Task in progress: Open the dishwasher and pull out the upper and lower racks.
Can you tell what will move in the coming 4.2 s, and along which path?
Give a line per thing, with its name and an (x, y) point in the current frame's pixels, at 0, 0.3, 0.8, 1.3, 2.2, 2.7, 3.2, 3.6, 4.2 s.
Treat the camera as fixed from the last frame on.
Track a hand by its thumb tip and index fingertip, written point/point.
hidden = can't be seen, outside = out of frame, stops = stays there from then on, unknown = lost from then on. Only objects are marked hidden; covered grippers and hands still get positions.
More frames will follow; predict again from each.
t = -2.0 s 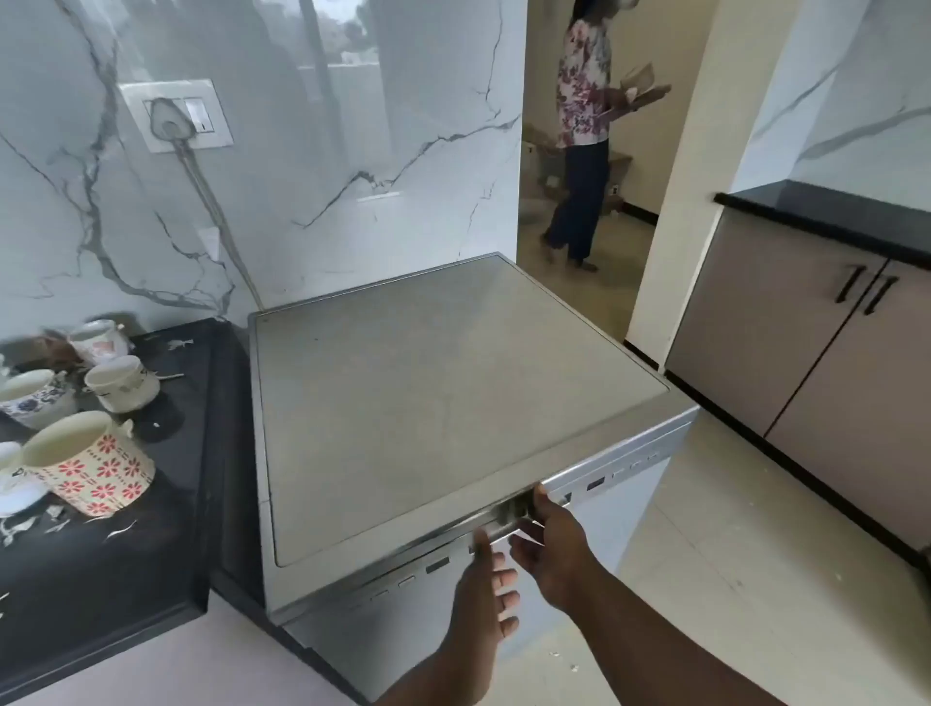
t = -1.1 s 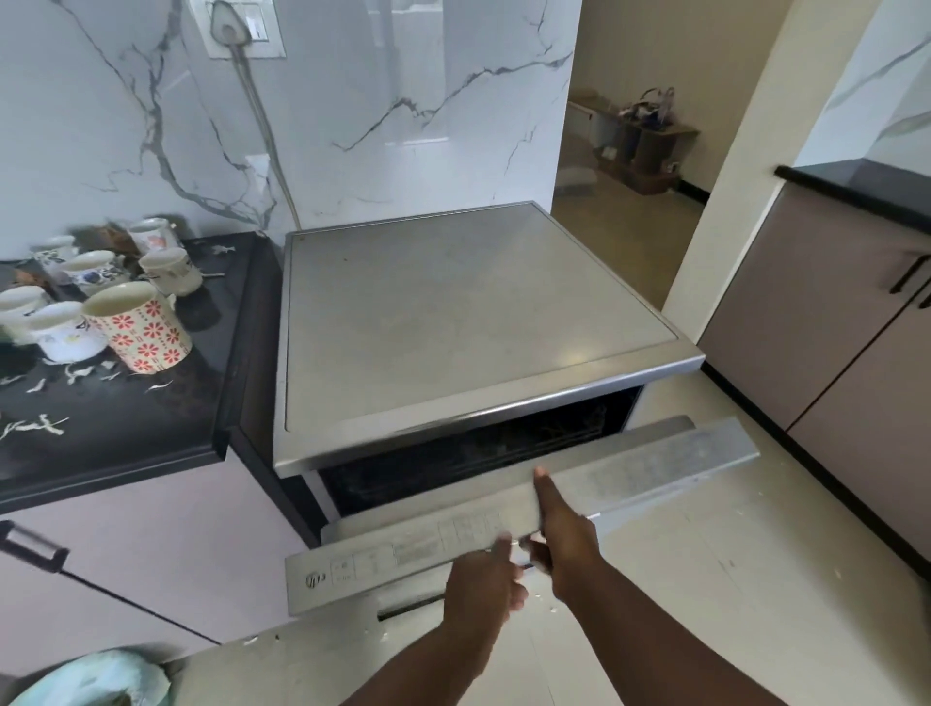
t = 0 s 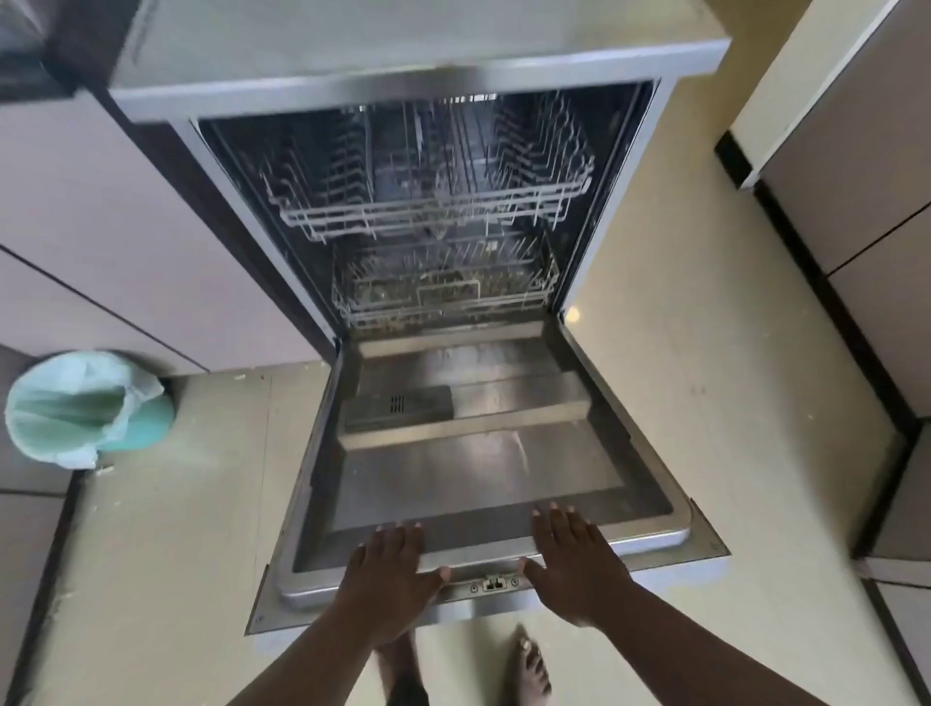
stainless steel dishwasher door: (473, 451) (476, 464) (474, 453) (472, 455) (473, 475) stops
lower wire dishwasher rack: (445, 284) (445, 284) (445, 284) (445, 284) (445, 284) (441, 274) (457, 374) (466, 423) (465, 441)
left hand: (448, 553)/(417, 536) (448, 608)/(426, 562) (444, 614)/(435, 579) (437, 613)/(429, 583) (401, 339)/(384, 305) (400, 330)/(383, 329) (409, 482)/(390, 453) (412, 549)/(395, 527) (377, 269)/(356, 223)
right hand: (524, 544)/(538, 509) (509, 580)/(533, 561) (510, 604)/(522, 569) (504, 594)/(512, 560) (474, 337)/(495, 308) (486, 316)/(500, 311) (526, 473)/(532, 480) (536, 527)/(550, 540) (480, 252)/(494, 215)

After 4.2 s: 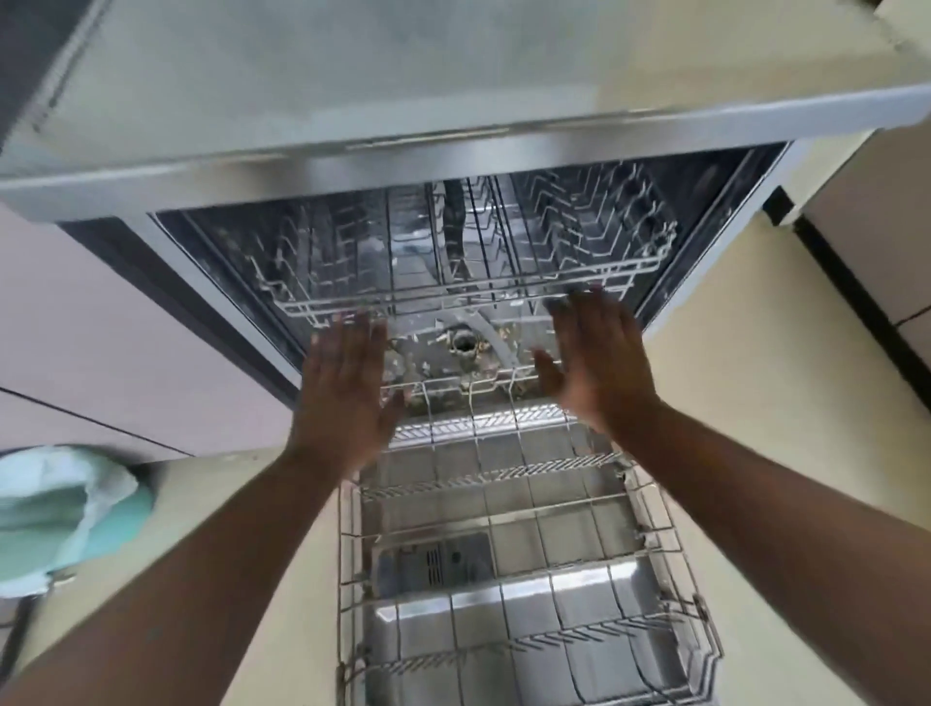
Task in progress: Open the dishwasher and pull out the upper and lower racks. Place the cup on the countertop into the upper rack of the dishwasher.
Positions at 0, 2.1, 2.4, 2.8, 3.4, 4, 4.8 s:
upper wire dishwasher rack: (465, 247) (522, 493) (525, 495) (525, 519) stops
left hand: (404, 382)/(375, 319) outside/(421, 694) outside/(386, 671) outside/(261, 645) outside unknown
right hand: (541, 354)/(557, 304) outside/(678, 670) outside/(632, 612) outside/(402, 609) outside unknown

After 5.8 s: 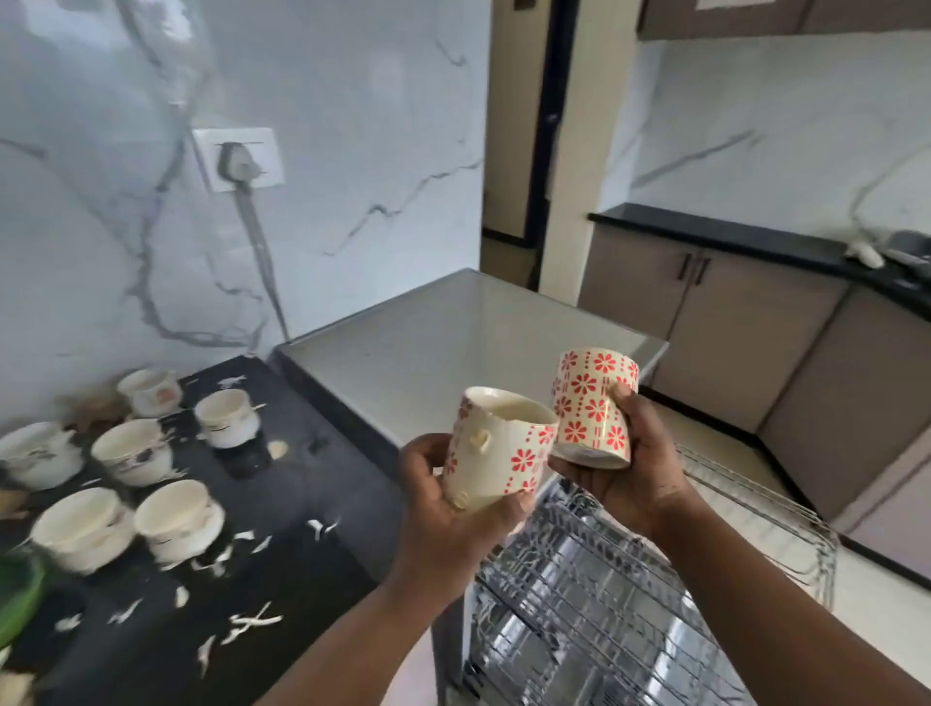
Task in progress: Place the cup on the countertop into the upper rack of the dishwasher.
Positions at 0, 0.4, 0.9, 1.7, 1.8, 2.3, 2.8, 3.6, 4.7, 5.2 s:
red floral mug with broken handle: (498, 448) (648, 498) (556, 555) (545, 561) (545, 560) hidden hidden hidden (533, 566) (533, 566)
red floral mug: (594, 408) (708, 507) (609, 622) (577, 603) stops
small cup with orange markings: outside outside outside outside outside outside outside outside (312, 497) (664, 588)
small round white cup with branch pattern: (185, 518) (185, 518) (185, 518) (185, 518) (185, 518) (185, 518) (185, 518) (185, 518) (415, 435) (732, 614)
left hand: (527, 514)/(462, 444) (677, 525)/(625, 484) (586, 557)/(543, 541) (562, 570)/(542, 517) (562, 569)/(542, 515) (588, 560)/(563, 518) (623, 516)/(601, 479) (63, 672)/outside (335, 526)/(291, 453) (695, 620)/(660, 560)
right hand: (604, 394)/(562, 398) (718, 486)/(684, 505) (599, 585)/(592, 624) (571, 567)/(570, 607) (574, 563)/(573, 610) (603, 556)/(616, 532) (590, 526)/(605, 471) (145, 590)/(202, 487) (424, 446)/(421, 425) (712, 596)/(710, 628)

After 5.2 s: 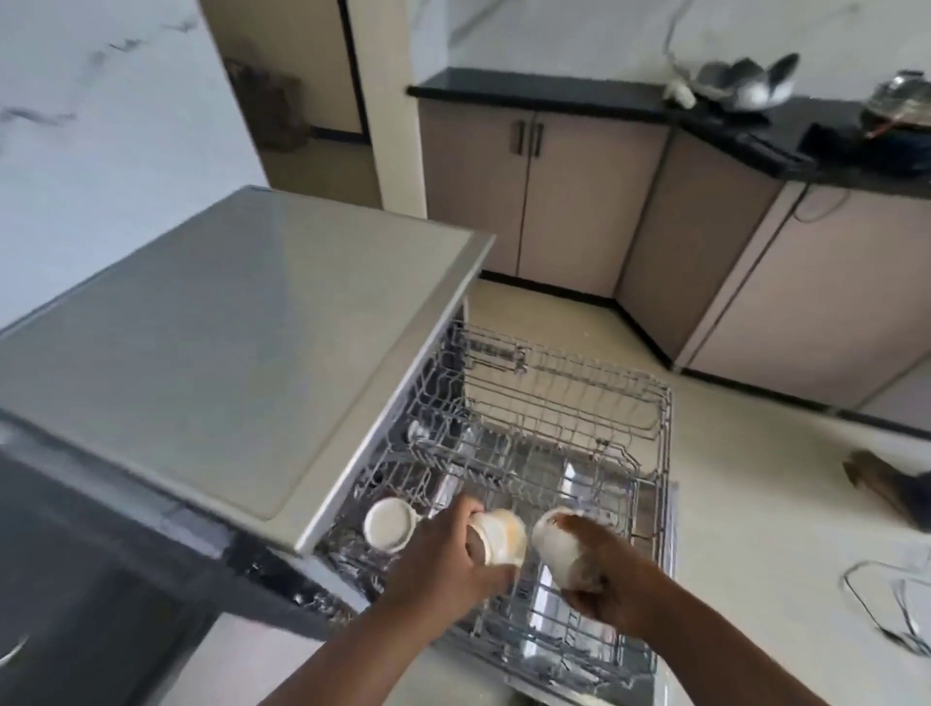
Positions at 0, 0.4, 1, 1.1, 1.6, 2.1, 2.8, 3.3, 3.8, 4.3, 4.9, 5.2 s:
small cup with orange markings: (496, 539) (513, 561) (506, 582) (508, 581) (493, 579) stops
small round white cup with branch pattern: (563, 546) (549, 582) (529, 596) (531, 596) (540, 602) stops
small round white cup with branch pattern: outside outside outside outside outside outside outside outside outside (615, 552) (586, 601) (582, 601)
left hand: (525, 571)/(489, 508) (510, 571)/(514, 517) (517, 593)/(507, 541) (512, 594)/(507, 544) (514, 501)/(509, 472) (171, 516)/(147, 476) outside outside outside (511, 529)/(487, 463) (515, 578)/(501, 525) (517, 590)/(496, 545)
right hand: (548, 523)/(554, 549) (529, 592)/(569, 550) (510, 600)/(541, 570) (514, 598)/(542, 570) (548, 479)/(558, 476) (168, 519)/(169, 459) outside outside outside/(119, 471) (588, 541)/(618, 548) (571, 632)/(588, 586) (559, 623)/(585, 589)

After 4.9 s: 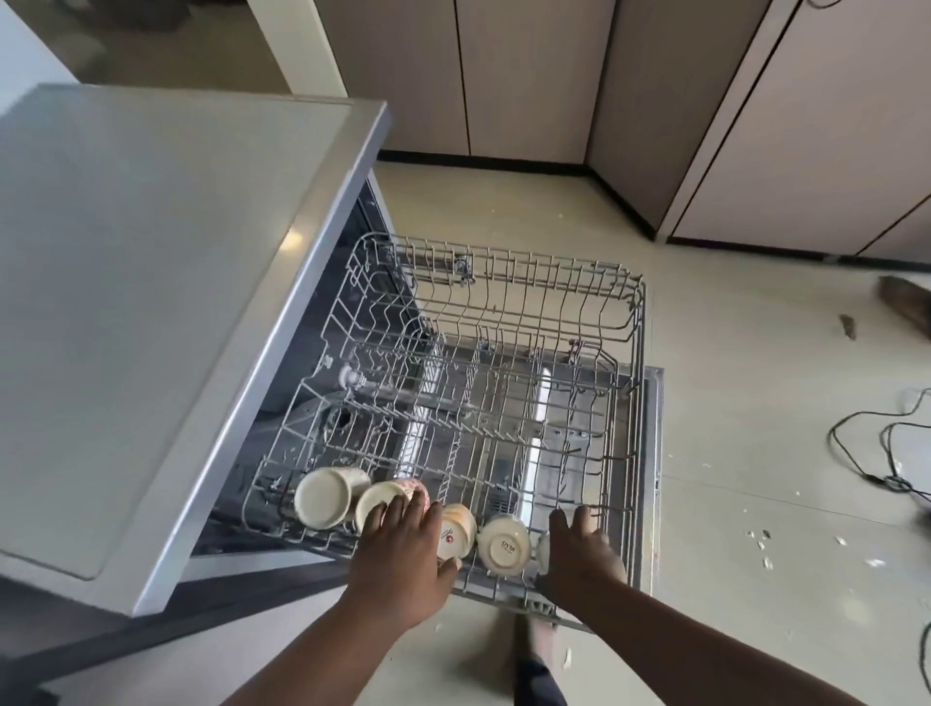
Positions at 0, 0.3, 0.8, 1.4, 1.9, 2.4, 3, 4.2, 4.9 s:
small cup with dark floral pattern: outside outside outside outside outside outside hidden (354, 407) (351, 403)
small round white cup with gold band: outside outside outside outside outside outside hidden (413, 431) (397, 431)
left hand: (459, 549)/(442, 487) (462, 564)/(439, 509) (416, 570)/(415, 514) outside outside outside unknown
right hand: (537, 579)/(554, 525) (522, 573)/(551, 527) (472, 492)/(494, 442) outside outside outside unknown

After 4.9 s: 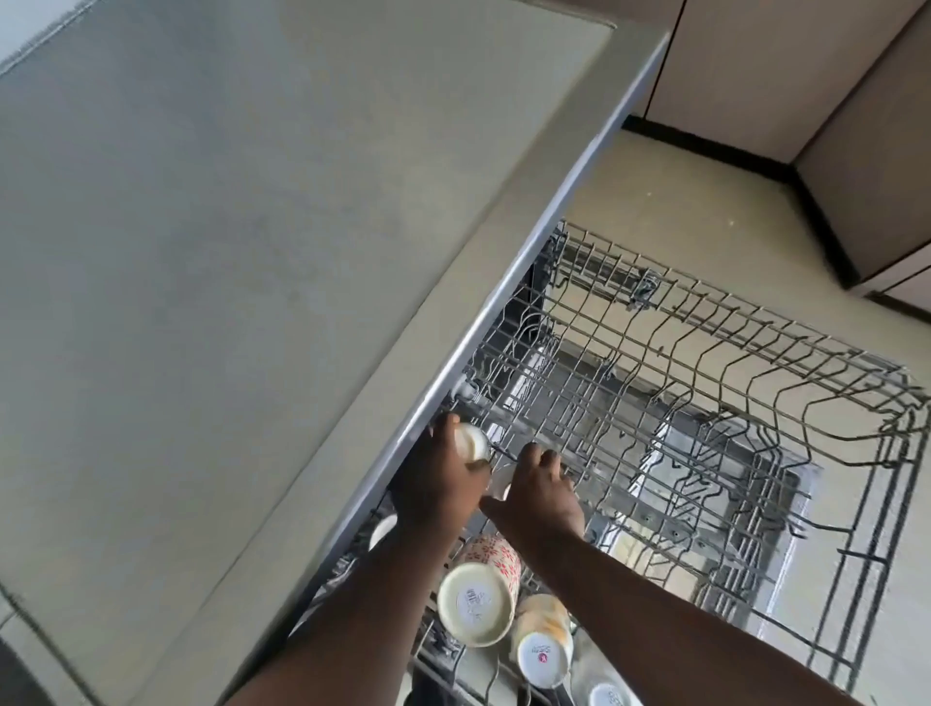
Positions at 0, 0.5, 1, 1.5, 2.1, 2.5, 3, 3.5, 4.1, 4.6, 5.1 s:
small cup with dark floral pattern: (468, 444) (466, 451) (459, 443) (458, 442) (455, 440) (455, 443) (452, 447) (434, 477) hidden hidden hidden
small round white cup with gold band: (509, 488) (505, 482) (505, 484) (506, 487) (509, 491) (506, 490) (517, 500) (534, 549) hidden hidden hidden
left hand: (487, 444)/(452, 400) (485, 468)/(452, 427) (483, 438)/(435, 412) (469, 426)/(426, 406) (473, 430)/(431, 412) (471, 432)/(424, 405) (471, 445)/(425, 415) (568, 530)/(566, 479) outside unknown
right hand: (477, 498)/(526, 453) (470, 492)/(523, 452) (479, 496)/(516, 459) (476, 502)/(521, 459) (490, 507)/(521, 464) (485, 515)/(520, 456) (514, 535)/(522, 459) (548, 409)/(579, 373) outside/(45, 448) outside outside

